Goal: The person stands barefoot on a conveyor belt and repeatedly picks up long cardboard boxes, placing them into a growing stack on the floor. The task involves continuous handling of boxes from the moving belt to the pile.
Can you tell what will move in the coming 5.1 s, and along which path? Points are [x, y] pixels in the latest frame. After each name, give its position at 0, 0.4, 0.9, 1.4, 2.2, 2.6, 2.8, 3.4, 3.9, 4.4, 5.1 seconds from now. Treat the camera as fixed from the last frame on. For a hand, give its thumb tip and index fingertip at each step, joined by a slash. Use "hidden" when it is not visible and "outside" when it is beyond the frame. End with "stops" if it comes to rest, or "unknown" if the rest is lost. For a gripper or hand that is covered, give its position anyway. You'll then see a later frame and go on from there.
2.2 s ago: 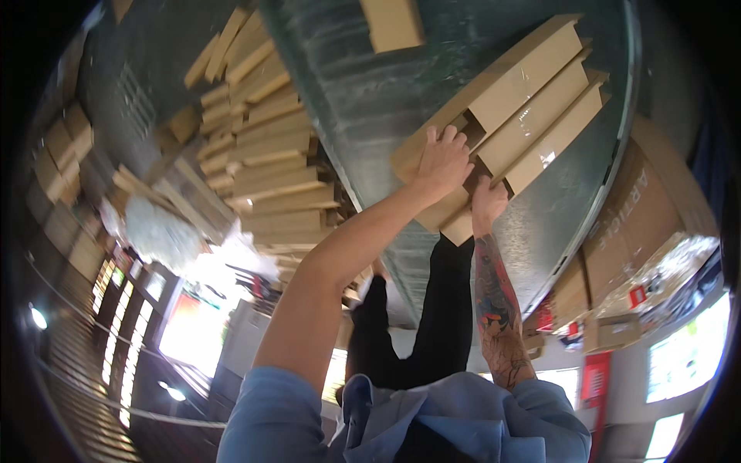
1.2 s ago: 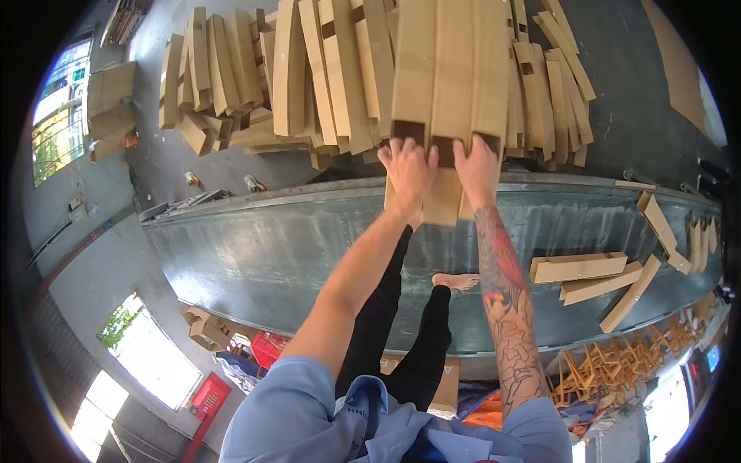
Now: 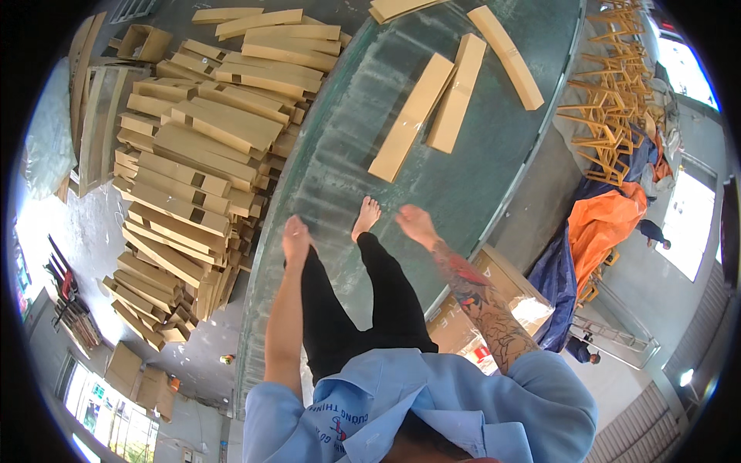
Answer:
pair of long cardboard boxes: [433, 106] [433, 106] [433, 106] [423, 117] [280, 114] [222, 143] [215, 145] stops
long cardboard box: [403, 7] [403, 7] [403, 7] [403, 7] [403, 7] [403, 7] [403, 7] [403, 7] [389, 65] [227, 105] [230, 120]
left hand: [300, 225]/[298, 224] [349, 179]/[347, 180] [395, 158]/[376, 151] [407, 161]/[383, 148] [264, 136]/[269, 131] [188, 146]/[200, 140] [198, 156]/[193, 169] [229, 169]/[214, 165] [228, 162]/[214, 158] [204, 203]/[191, 206] [176, 234]/[166, 241]
right hand: [397, 218]/[401, 215] [497, 264]/[496, 271] [518, 204]/[528, 207] [434, 134]/[460, 124] [297, 106]/[299, 89] [221, 101]/[224, 91] [227, 124]/[227, 106] [275, 113]/[271, 106] [362, 62]/[391, 65] [239, 111]/[239, 92] [410, 78]/[418, 68]

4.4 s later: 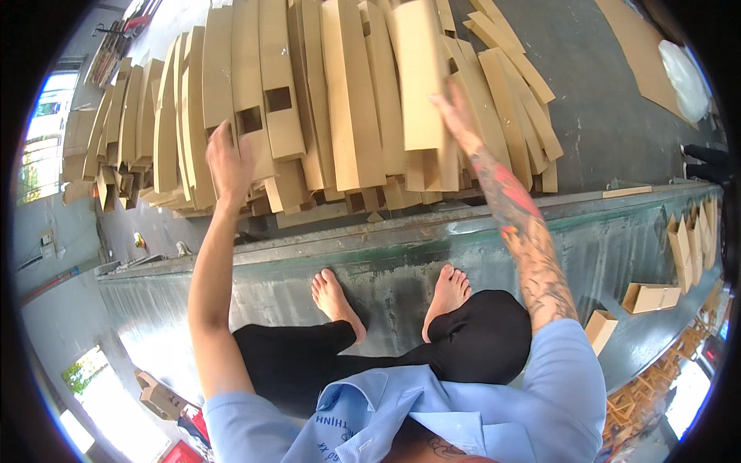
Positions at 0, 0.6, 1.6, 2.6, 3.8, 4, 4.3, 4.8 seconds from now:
long cardboard box: [419, 75] [391, 95] [391, 95] hidden hidden hidden hidden hidden
long cardboard box: [599, 332] [599, 332] [523, 82] [326, 105] [326, 105] [326, 105] [350, 110] [349, 94]
left hand: [245, 138]/[227, 119] [183, 122]/[166, 113] [190, 154]/[173, 139] [197, 184]/[182, 168] [165, 163]/[153, 154] [152, 156]/[140, 152] [173, 163]/[165, 169] [175, 162]/[165, 157]
right hand: [432, 100]/[453, 82] [580, 297]/[595, 296] unknown

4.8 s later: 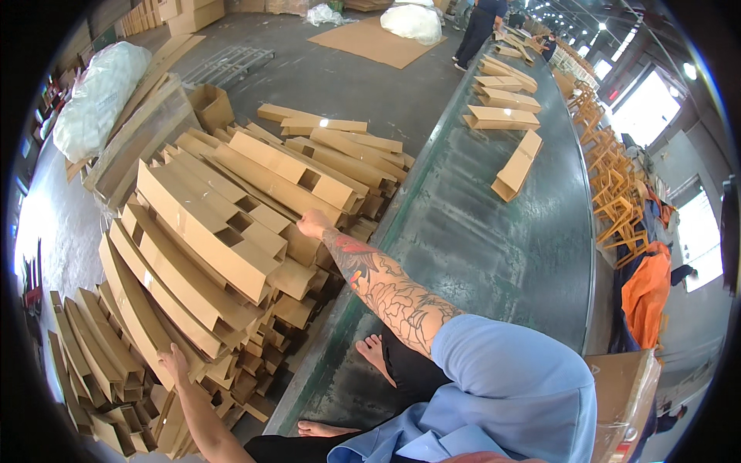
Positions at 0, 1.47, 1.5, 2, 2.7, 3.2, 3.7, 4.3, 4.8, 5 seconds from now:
left hand: [171, 343]/[156, 349] [173, 364]/[156, 365] [173, 366]/[156, 367] [167, 372]/[151, 372] [169, 380]/[154, 378] [164, 394]/[149, 392] [164, 399]/[150, 396] [168, 412]/[155, 407] [162, 420]/[148, 416] [159, 429]/[146, 425]
right hand: [299, 222]/[304, 222] [288, 249]/[296, 248] [288, 249]/[296, 248] [290, 249]/[302, 248] [289, 269]/[303, 266] [271, 288]/[284, 284] [267, 302]/[282, 297] [258, 319]/[272, 313] [243, 336]/[262, 331] [229, 340]/[247, 334]

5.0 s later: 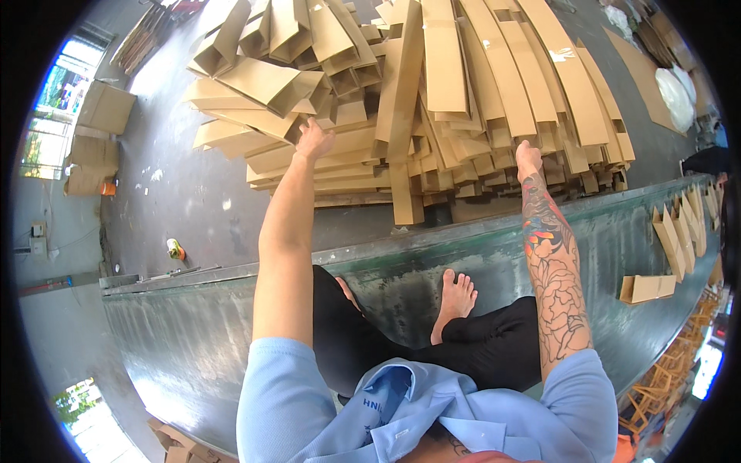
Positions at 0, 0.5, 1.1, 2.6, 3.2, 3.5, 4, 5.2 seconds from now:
left hand: [331, 133]/[311, 119] [316, 137]/[296, 124] [304, 143]/[286, 131] [184, 372]/[170, 349] [243, 323]/[223, 260] [366, 368]/[315, 312] [659, 274]/[620, 230] [672, 284]/[652, 268]
right hand: [524, 141]/[528, 153] [512, 141]/[516, 152] [493, 146]/[498, 157] [427, 432]/[428, 436] outside outside outside [648, 426]/[640, 428]

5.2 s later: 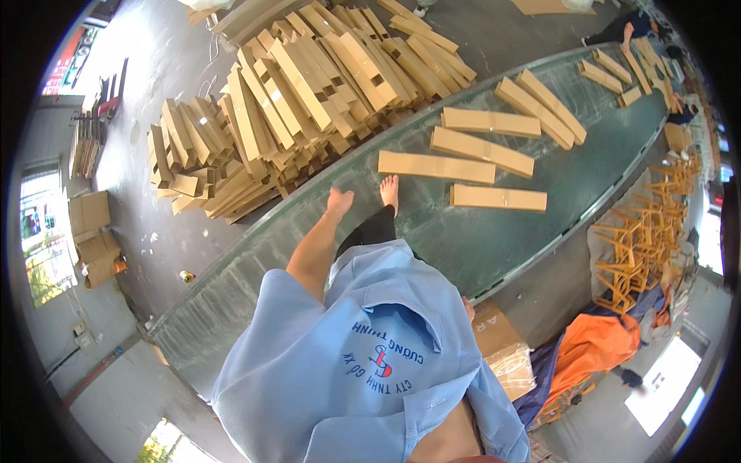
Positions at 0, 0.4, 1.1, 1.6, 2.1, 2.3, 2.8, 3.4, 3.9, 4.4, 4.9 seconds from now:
long cardboard box: [437, 167] [437, 167] [437, 167] [424, 182] [417, 182] [421, 141] [353, 72] [349, 84] [349, 84] hidden hidden
long cardboard box: [498, 198] [498, 198] [498, 198] [478, 221] [478, 225] [471, 227] [460, 184] [441, 122] [372, 78] [343, 70] [343, 70]
pair of long cardboard boxes: [486, 139] [486, 139] [486, 139] [486, 139] [486, 139] [486, 139] [486, 139] [486, 139] [486, 139] [486, 139] [417, 184]
left hand: [351, 192]/[336, 189] [371, 164]/[357, 161] [355, 194]/[340, 186] [391, 192]/[405, 175] [399, 192]/[402, 182] [403, 155]/[407, 143] [367, 77]/[345, 76] [413, 146]/[417, 130] [367, 90]/[353, 85] [374, 113]/[368, 109] [378, 175]/[382, 159]
right hand: [465, 295]/[462, 297] [489, 265]/[486, 269] [492, 205]/[493, 208] [456, 219]/[463, 239] [448, 222]/[456, 239] [447, 223]/[456, 240] unknown

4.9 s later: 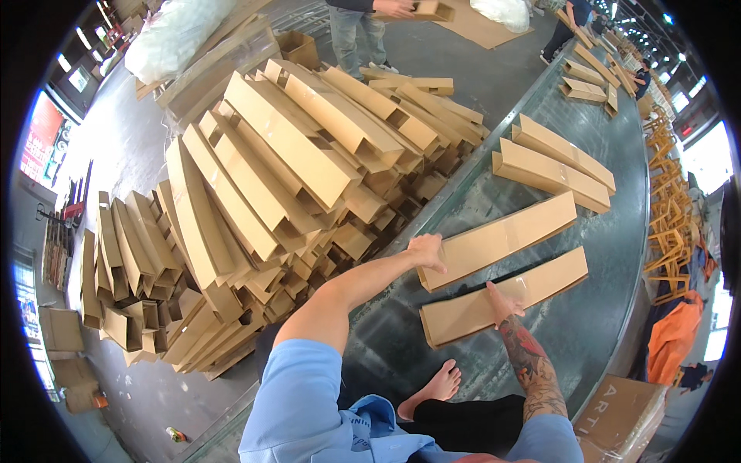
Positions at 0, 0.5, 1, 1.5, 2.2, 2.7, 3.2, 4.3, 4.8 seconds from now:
pair of long cardboard boxes: [504, 269] [503, 277] [497, 290] [489, 300] [476, 318] [437, 319] [281, 239] [142, 291] [125, 335]
left hand: [442, 274]/[437, 246] [442, 318]/[439, 308] [431, 349]/[428, 336] [415, 360]/[419, 349] [396, 376]/[402, 367] [367, 367]/[370, 356] [308, 299]/[300, 291] [243, 262]/[220, 246] [243, 286]/[224, 266]
right hand: [488, 283]/[525, 306] [507, 304]/[519, 297] [506, 318]/[507, 309] [479, 333]/[487, 324] [460, 352]/[475, 344] [450, 355]/[464, 340] [401, 362]/[426, 341] [392, 383]/[412, 361] [379, 396]/[398, 377]

